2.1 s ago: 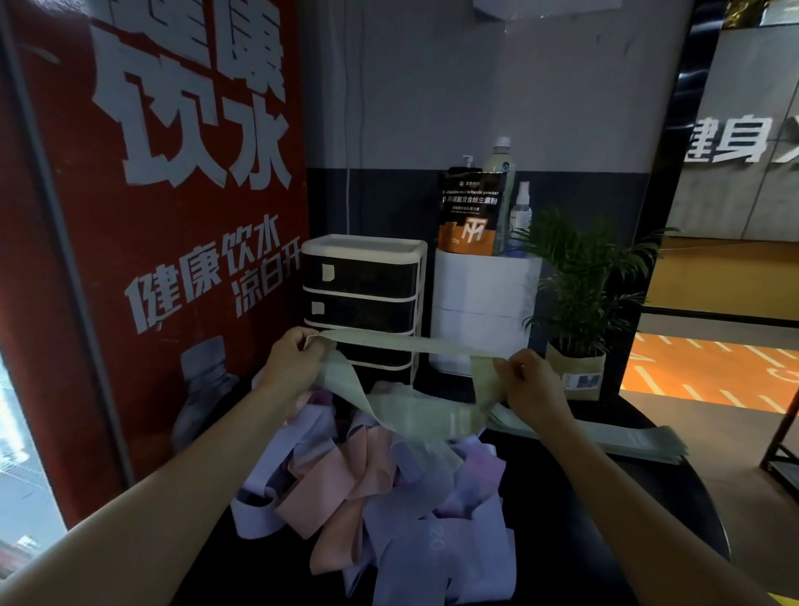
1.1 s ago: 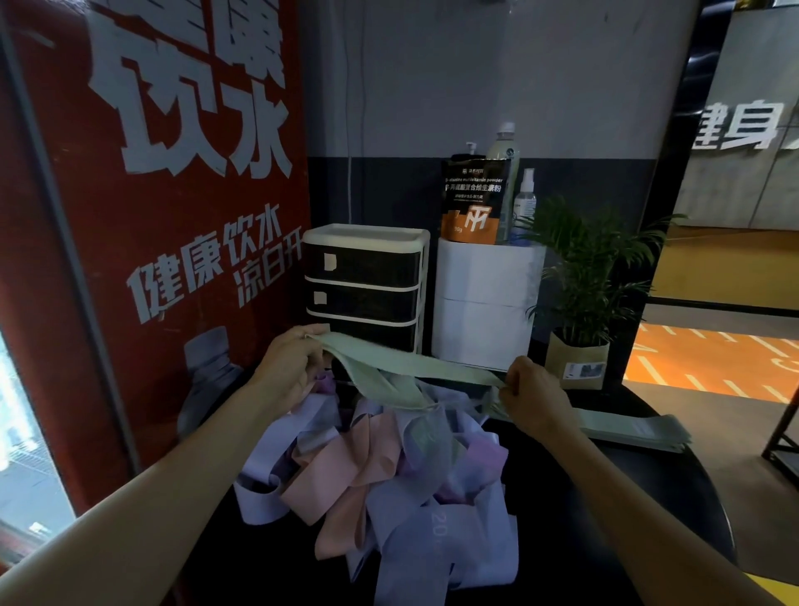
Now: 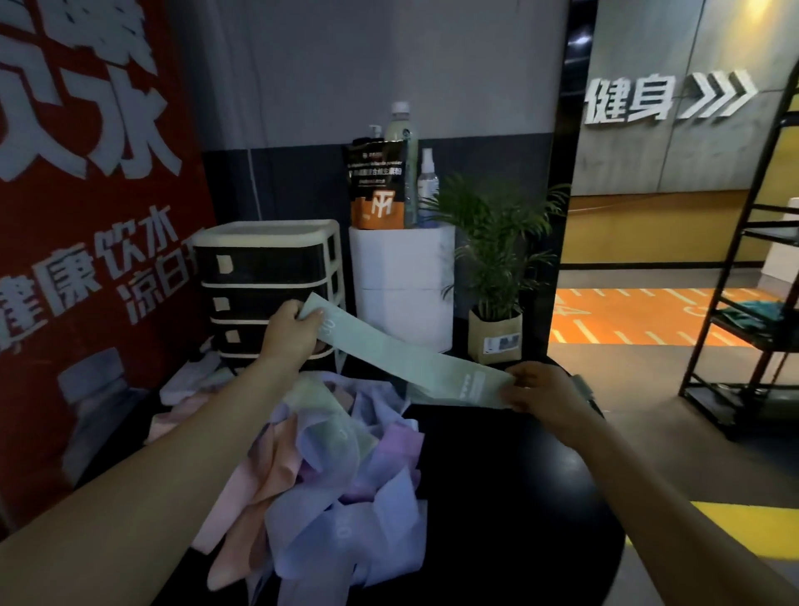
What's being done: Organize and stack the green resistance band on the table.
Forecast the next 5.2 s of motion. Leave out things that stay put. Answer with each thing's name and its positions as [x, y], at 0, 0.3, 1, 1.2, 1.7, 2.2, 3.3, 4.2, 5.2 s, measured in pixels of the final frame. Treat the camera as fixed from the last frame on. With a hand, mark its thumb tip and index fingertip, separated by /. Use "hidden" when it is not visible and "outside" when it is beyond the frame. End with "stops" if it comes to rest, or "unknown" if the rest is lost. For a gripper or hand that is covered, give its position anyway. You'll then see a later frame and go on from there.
green resistance band: [409, 361] [476, 367] [495, 386] [494, 386] [477, 383] [497, 389] stops
green resistance band: [318, 406] [318, 406] [318, 406] [318, 406] [318, 406] [318, 406] [289, 323] [425, 340] [477, 359]
left hand: [318, 309]/[317, 311] [379, 333]/[382, 340] [419, 377]/[410, 376] [417, 378]/[411, 375] [414, 357]/[412, 352] [324, 380]/[328, 370] [289, 325]/[295, 322] [375, 263]/[374, 277] [396, 333]/[383, 330]
right hand: [503, 393]/[500, 386] [569, 368]/[555, 359] [584, 375]/[577, 371] [588, 383]/[578, 376] [528, 363]/[533, 355] [388, 399]/[393, 391] [331, 276]/[330, 271] [391, 276]/[393, 296] [568, 374]/[572, 377]

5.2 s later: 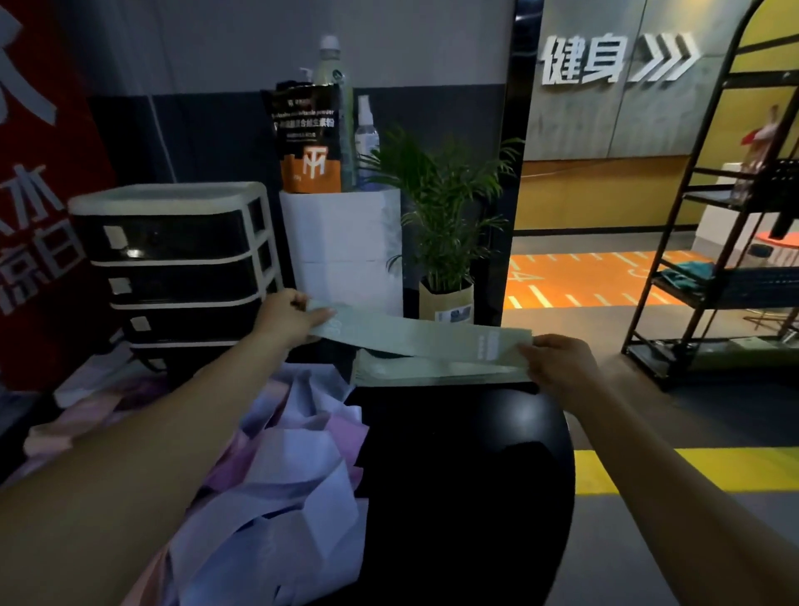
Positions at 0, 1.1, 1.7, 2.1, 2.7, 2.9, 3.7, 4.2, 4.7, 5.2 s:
green resistance band: [421, 339] [442, 364] [441, 362] [442, 363] [441, 360] [438, 362] [437, 369] stops
pile of purple and pink resistance bands: [237, 475] [237, 475] [237, 475] [237, 475] [237, 475] [237, 475] [219, 489] [230, 481] [243, 478] [250, 475]
left hand: [332, 312]/[316, 309] [360, 343]/[356, 349] [365, 380]/[360, 348] [362, 379]/[360, 350] [364, 377]/[359, 352] [358, 340]/[359, 336] [97, 442]/[30, 420] [98, 441]/[85, 420] [184, 477]/[207, 416] [119, 388]/[129, 373]
right hand: [518, 348]/[522, 352] [533, 343]/[534, 337] [432, 373]/[430, 365] [441, 372]/[436, 367] [436, 378]/[429, 367] [430, 378]/[423, 361] [176, 418]/[197, 368] [179, 428]/[196, 378] [253, 334]/[249, 331] [230, 399]/[225, 399]

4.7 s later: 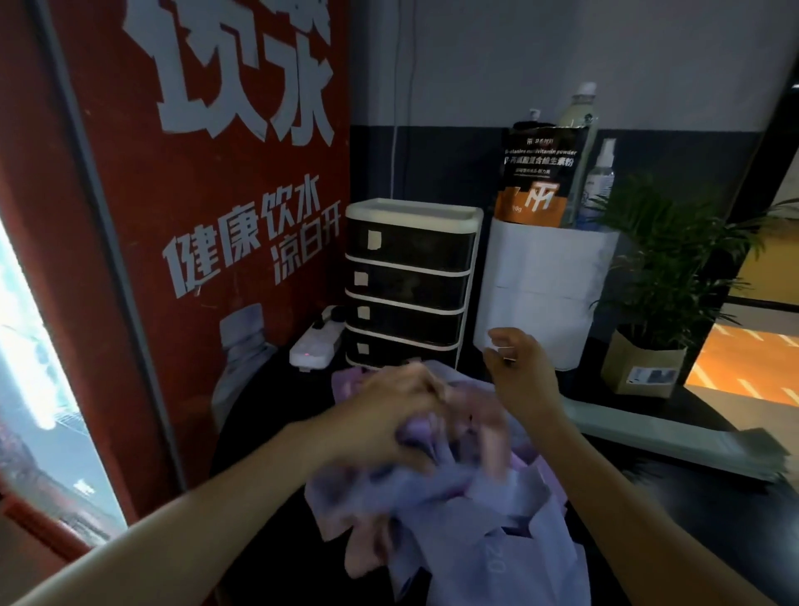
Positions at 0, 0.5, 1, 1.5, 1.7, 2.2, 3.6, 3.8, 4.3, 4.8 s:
green resistance band: hidden hidden [404, 401] [417, 330] [436, 297] [498, 349] [699, 431] [722, 391] [691, 361] [687, 406]
pile of purple and pink resistance bands: [437, 475] [431, 474] [434, 478] [431, 476] [458, 466] stops
left hand: [440, 460]/[456, 412] [385, 367]/[391, 356] [384, 373]/[387, 382] [399, 292]/[404, 291] [411, 245]/[417, 240] [497, 254]/[482, 262] [683, 315]/[676, 303] [697, 295]/[703, 281] [614, 285]/[617, 275] [558, 353]/[566, 360]
right hand: [487, 348]/[481, 344] [460, 401]/[450, 400] [451, 417]/[439, 406] [451, 404]/[442, 394] [455, 343]/[458, 326] [483, 303]/[497, 272] [675, 290]/[690, 284] [689, 320]/[705, 303] [712, 452]/[735, 463] [789, 425]/[795, 410]

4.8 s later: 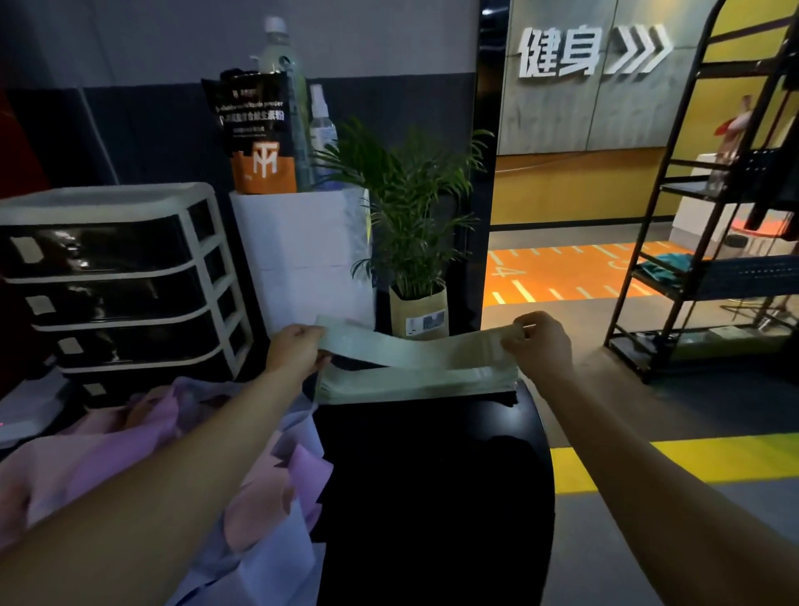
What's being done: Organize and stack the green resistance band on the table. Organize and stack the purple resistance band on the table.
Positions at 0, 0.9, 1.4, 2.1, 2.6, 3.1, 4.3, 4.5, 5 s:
green resistance band: [418, 354] [404, 373] [404, 374] [400, 379] [384, 404] stops
pile of purple and pink resistance bands: [187, 494] [187, 494] [187, 494] [187, 494] [140, 553] [105, 538] [31, 510] [18, 421] [60, 494]
left hand: [318, 329]/[322, 335] [330, 373]/[328, 372] [326, 366]/[320, 364] [316, 348]/[314, 336] outside/[183, 474] [161, 541]/[181, 500] outside/[1, 461] outside outside
right hand: [510, 340]/[516, 324] [475, 355]/[478, 332] [426, 385]/[423, 376] [418, 393]/[415, 376] [248, 483]/[267, 488] [203, 459]/[203, 475] [117, 438]/[82, 410] [69, 335]/[17, 298] outside

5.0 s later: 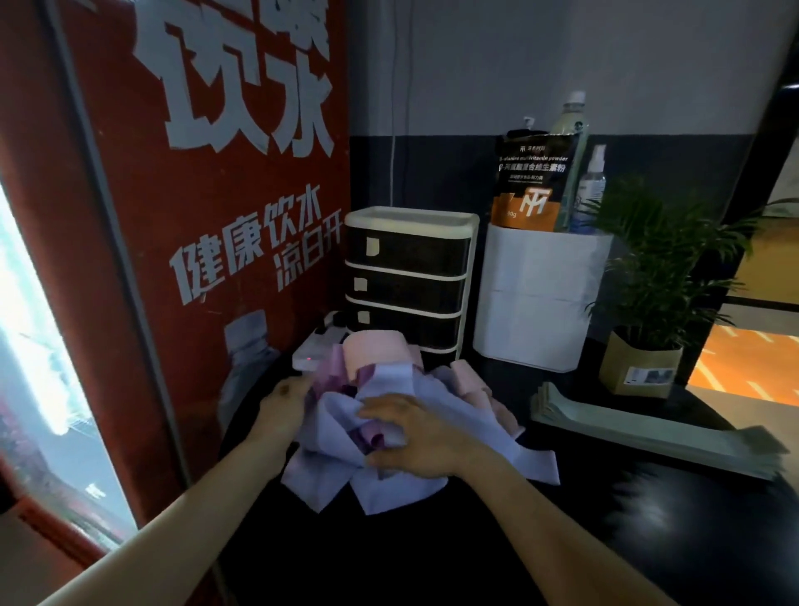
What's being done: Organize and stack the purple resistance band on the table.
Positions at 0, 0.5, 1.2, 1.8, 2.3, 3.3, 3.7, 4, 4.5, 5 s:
purple resistance band: hidden hidden [461, 459] [640, 560] hidden hidden hidden hidden outside [789, 513]
pile of purple and pink resistance bands: [393, 419] [386, 430] [382, 428] [381, 426] [365, 417] stops
left hand: [318, 375]/[319, 383] [361, 420]/[335, 380] [393, 439]/[368, 411] [433, 376]/[429, 365] [532, 394]/[543, 401] [540, 343]/[544, 358] [554, 335]/[570, 361] [564, 348]/[585, 357] [484, 341]/[495, 343] [537, 424]/[536, 422]
right hand: [367, 455]/[358, 406] [433, 404]/[439, 388] [449, 449]/[457, 456] [526, 337]/[532, 341] [585, 336]/[592, 339] [556, 377]/[565, 377] [551, 396]/[542, 382] [586, 370]/[574, 356] [662, 502]/[700, 517] [771, 512]/[770, 514]

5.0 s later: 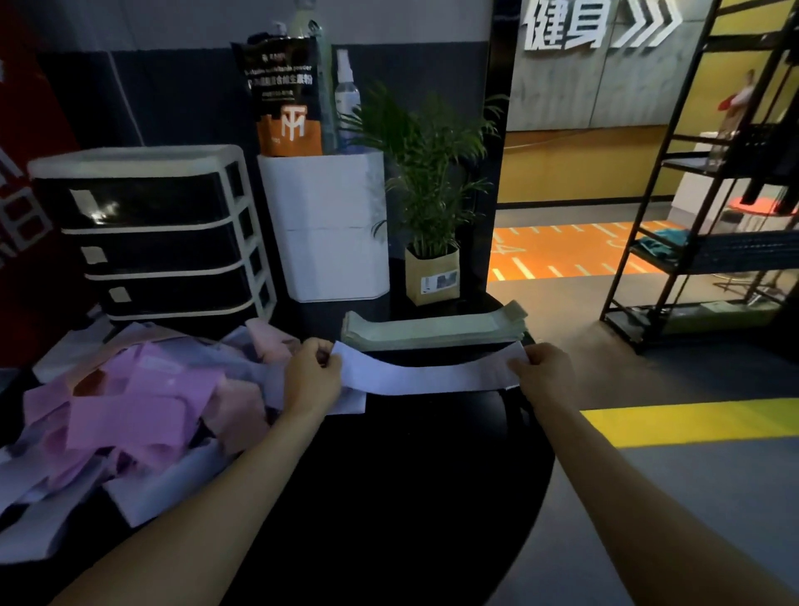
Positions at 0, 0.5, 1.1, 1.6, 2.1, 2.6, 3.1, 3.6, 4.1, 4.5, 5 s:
purple resistance band: [268, 379] [268, 379] [268, 379] [268, 379] [258, 397] [246, 366] [218, 330] [259, 345] [378, 360] [412, 367] [429, 377]
left hand: [330, 355]/[332, 353] [332, 369]/[330, 362] [341, 377]/[331, 355] [328, 391]/[328, 378] [338, 386]/[330, 402] [244, 314]/[246, 336] [217, 253]/[244, 271] [282, 254]/[302, 261] [342, 397]/[349, 359] [310, 366]/[308, 357] [338, 357]/[327, 351]
right hand: [515, 364]/[516, 366] [530, 361]/[523, 364] [529, 371]/[518, 371] [482, 367]/[477, 354] [383, 391]/[377, 379] [365, 371]/[365, 360] [265, 286]/[283, 296] [314, 211]/[315, 210] [469, 246]/[471, 256] [517, 311]/[516, 315] [525, 339]/[524, 343]

